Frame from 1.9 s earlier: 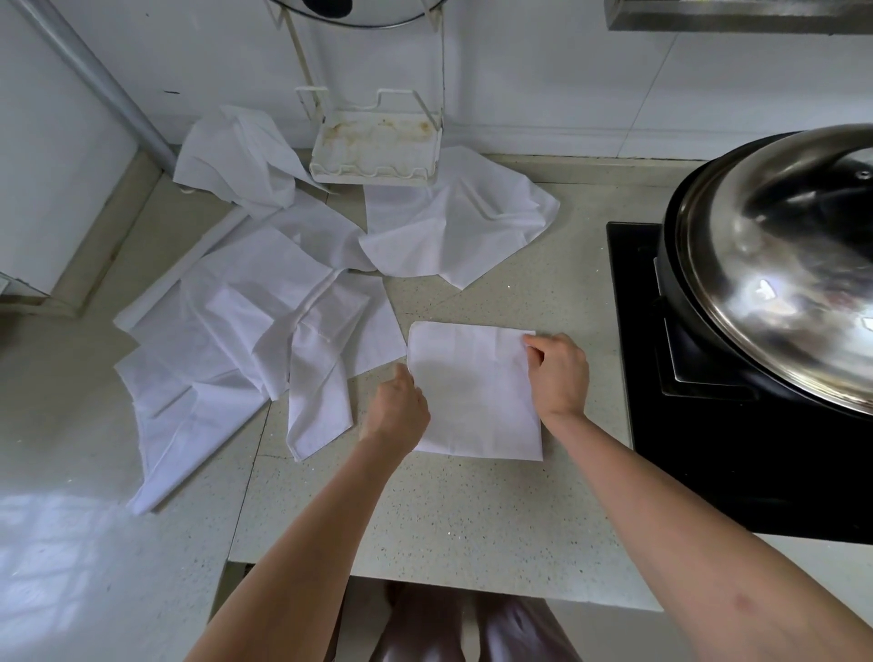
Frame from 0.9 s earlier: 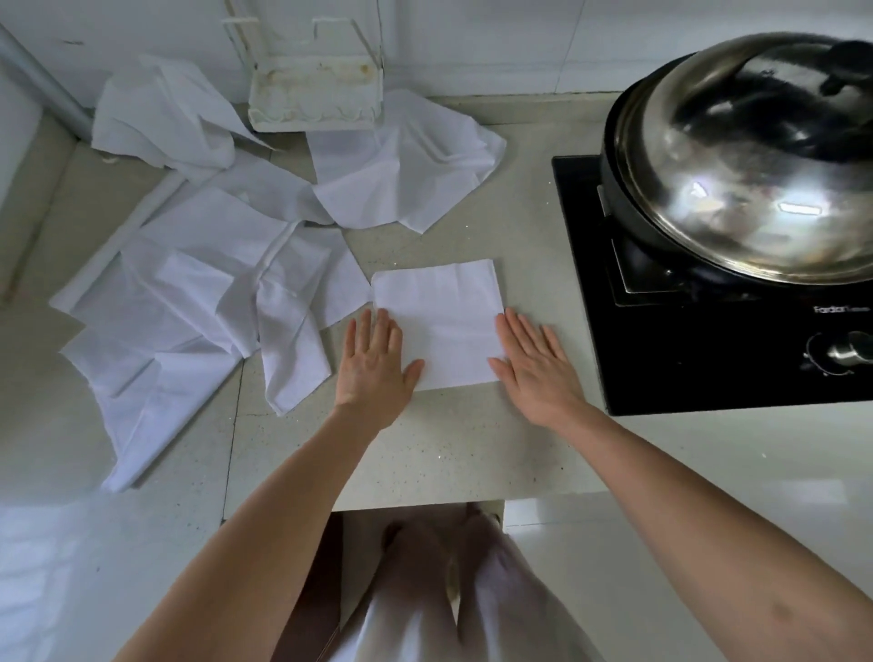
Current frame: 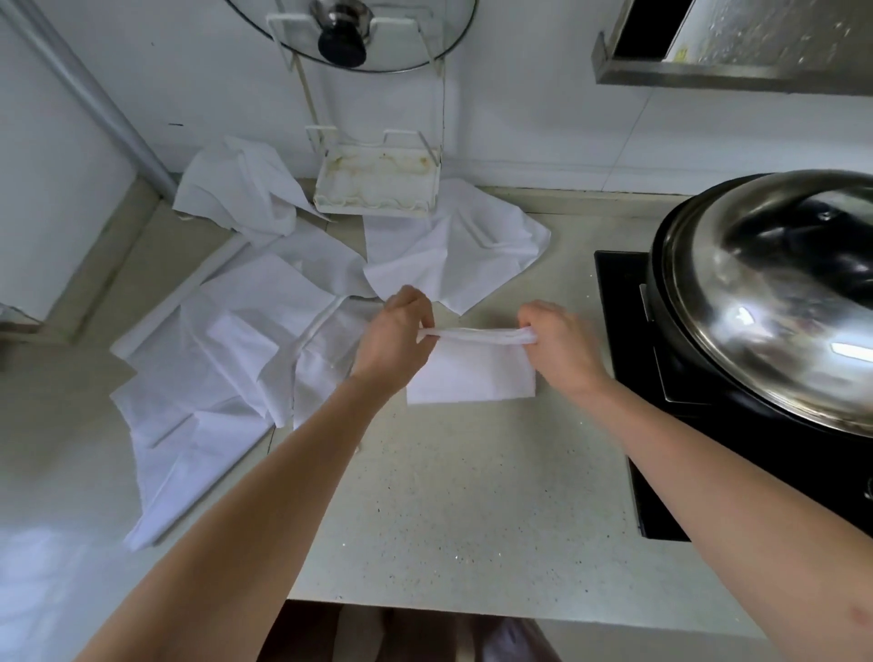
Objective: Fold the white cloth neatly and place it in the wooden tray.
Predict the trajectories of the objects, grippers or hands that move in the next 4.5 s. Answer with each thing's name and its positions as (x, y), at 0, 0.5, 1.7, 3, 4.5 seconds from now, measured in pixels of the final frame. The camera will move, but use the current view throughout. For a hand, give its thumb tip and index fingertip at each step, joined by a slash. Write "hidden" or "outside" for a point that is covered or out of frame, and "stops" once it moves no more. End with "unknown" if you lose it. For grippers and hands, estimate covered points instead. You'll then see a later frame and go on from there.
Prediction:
white cloth: (472, 360) (462, 423) (466, 437) (453, 431) outside
left hand: (429, 334)/(426, 328) (433, 466)/(441, 441) (411, 402)/(395, 418) (412, 397)/(402, 388) outside
right hand: (546, 341)/(534, 337) (528, 461)/(493, 447) (538, 433)/(533, 436) (489, 448)/(506, 406) outside

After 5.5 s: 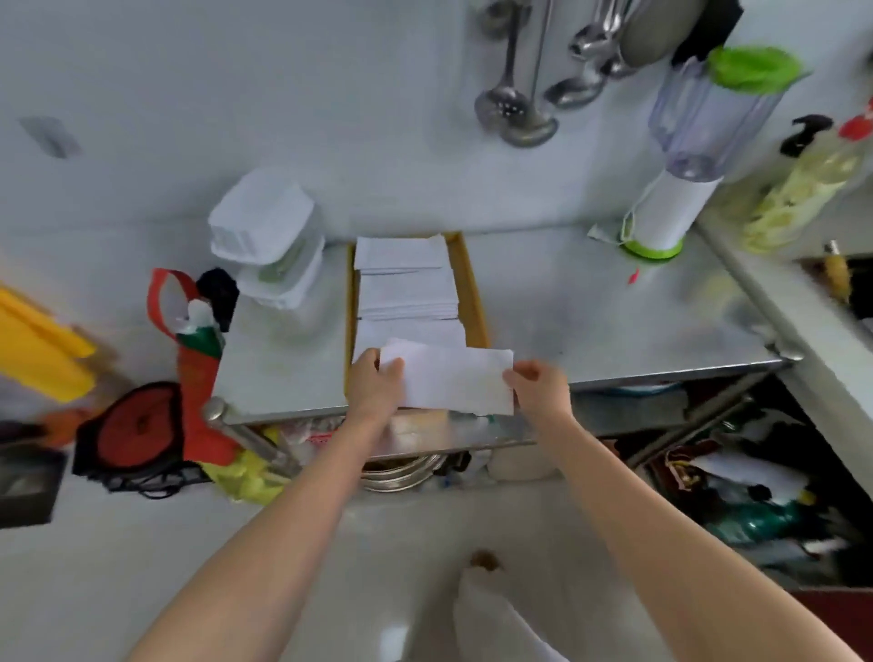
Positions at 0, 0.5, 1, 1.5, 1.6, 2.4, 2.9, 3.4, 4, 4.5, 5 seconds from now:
white cloth: (447, 378) (403, 332) (403, 340) (403, 341) (407, 343) hidden hidden hidden hidden hidden hidden
left hand: (394, 361)/(393, 365) (348, 316)/(345, 311) (358, 329)/(349, 316) (376, 345)/(373, 321) (377, 339)/(375, 323) outside unknown
right hand: (506, 373)/(504, 371) (456, 319)/(455, 314) (459, 332)/(458, 326) (437, 346)/(442, 318) (444, 343)/(451, 322) outside unknown

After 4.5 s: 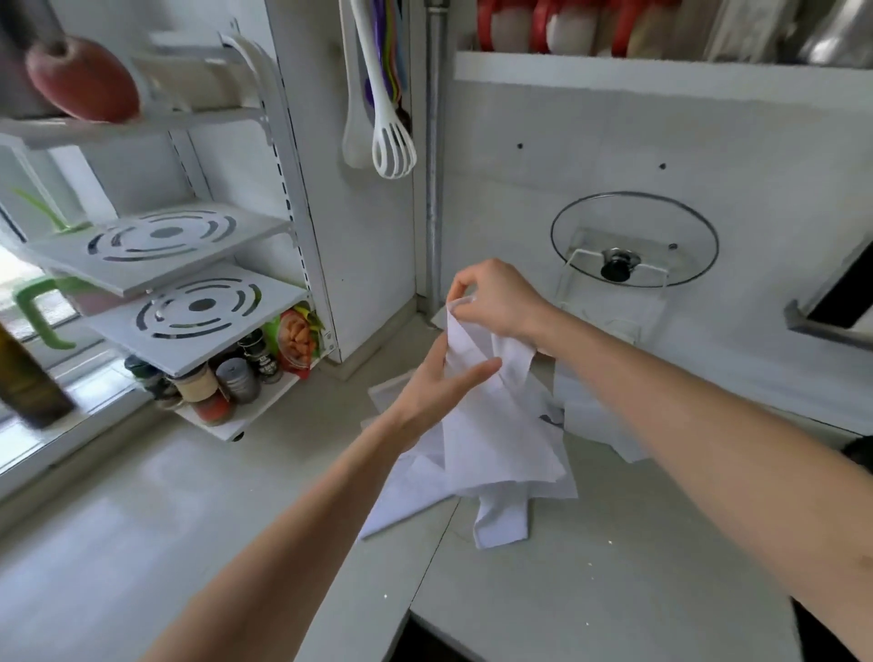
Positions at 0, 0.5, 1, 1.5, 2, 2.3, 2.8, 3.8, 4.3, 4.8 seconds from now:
white cloth: (494, 416) (555, 478) (596, 598) (614, 612) (629, 624) outside (627, 651) (613, 653) stops
left hand: (503, 353)/(475, 316) (507, 423)/(485, 443) (556, 454)/(547, 455) (584, 451)/(631, 443) outside outside (573, 569)/(561, 563) (561, 536)/(551, 546) (543, 554)/(540, 523) (541, 565)/(544, 525)
right hand: (458, 303)/(452, 308) (555, 391)/(573, 404) (704, 507)/(709, 492) (814, 537)/(769, 498) outside outside (747, 652)/(728, 650) (704, 601)/(693, 587) (717, 614)/(694, 582) (707, 603)/(693, 577)

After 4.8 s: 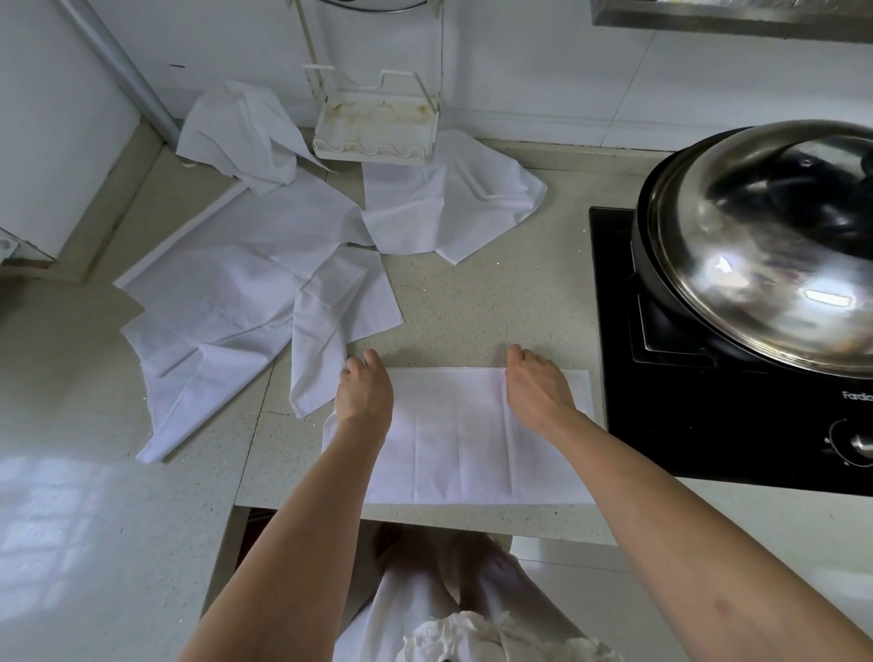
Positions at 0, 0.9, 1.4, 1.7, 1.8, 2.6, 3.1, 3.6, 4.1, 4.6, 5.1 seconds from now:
white cloth: (457, 435) (459, 433) (458, 434) (458, 433) (458, 432) (455, 441) (466, 433) (493, 431) (437, 448) (425, 436) (418, 436)
left hand: (369, 403)/(367, 363) (362, 399)/(367, 363) (436, 433)/(436, 395) (440, 448)/(431, 406) (439, 448)/(428, 403) (397, 461)/(378, 424) (453, 496)/(443, 390) (487, 502)/(485, 380) (377, 365)/(401, 395) (372, 407)/(370, 407) (362, 405)/(358, 409)
right hand: (524, 372)/(514, 353) (492, 406)/(484, 374) (457, 442)/(468, 402) (478, 451)/(483, 408) (497, 449)/(505, 406) (485, 454)/(494, 420) (565, 438)/(586, 422) (618, 416)/(632, 441) (476, 407)/(465, 408) (377, 446)/(376, 420) (424, 449)/(416, 437)

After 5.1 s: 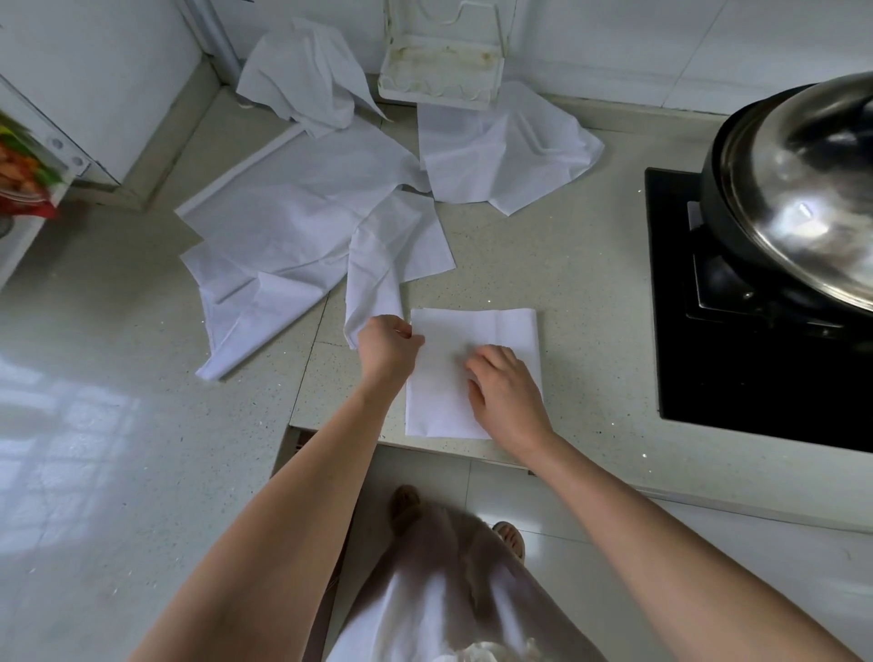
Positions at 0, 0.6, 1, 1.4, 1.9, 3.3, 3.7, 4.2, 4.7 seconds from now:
white cloth: (471, 373) (472, 371) (475, 372) (474, 374) (484, 372) (504, 359) stops
left hand: (415, 341)/(414, 342) (450, 353)/(452, 320) (482, 388)/(464, 349) (488, 397)/(464, 352) (491, 398)/(476, 350) (433, 358)/(438, 351) (434, 358)/(439, 348) (443, 359)/(441, 348) (489, 366)/(479, 323)
right hand: (477, 385)/(468, 374) (474, 403)/(475, 357) (524, 437)/(515, 383) (552, 359)/(512, 330) (544, 392)/(540, 380) (557, 330)/(563, 326) (560, 328)/(562, 321) (513, 347)/(512, 310) (515, 360)/(515, 325)

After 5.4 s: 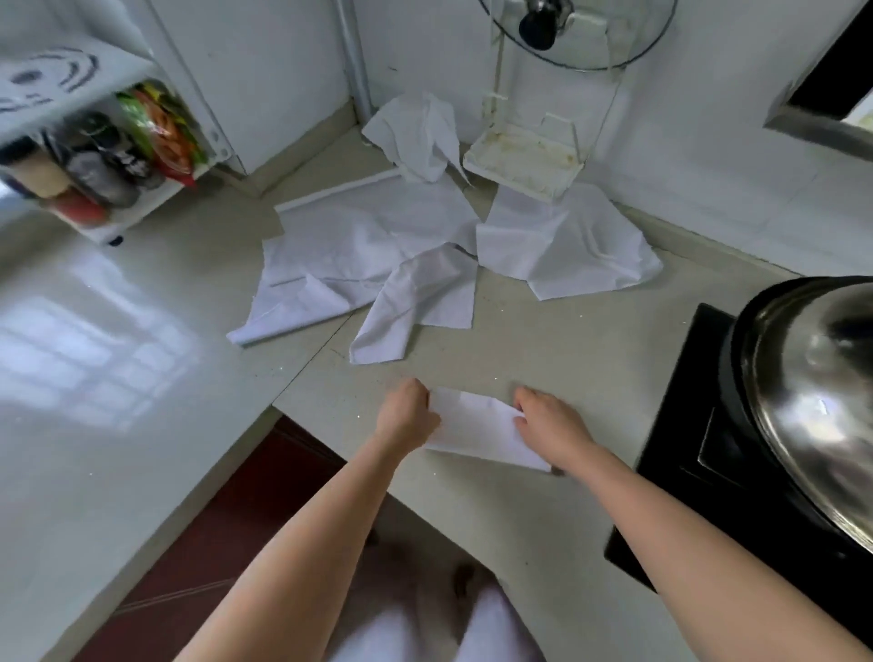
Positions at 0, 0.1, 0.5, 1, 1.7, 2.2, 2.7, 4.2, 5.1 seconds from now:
white cloth: (479, 427) (477, 433) (266, 579) hidden hidden hidden hidden hidden hidden
white cloth: (416, 296) (416, 296) (416, 296) (416, 296) (416, 296) (416, 296) (416, 296) (416, 296) (403, 308)
left hand: (430, 415)/(423, 408) (424, 424)/(418, 428) (195, 610)/(191, 622) unknown
right hand: (519, 408)/(521, 403) (512, 412)/(515, 406) (311, 534)/(315, 532) unknown

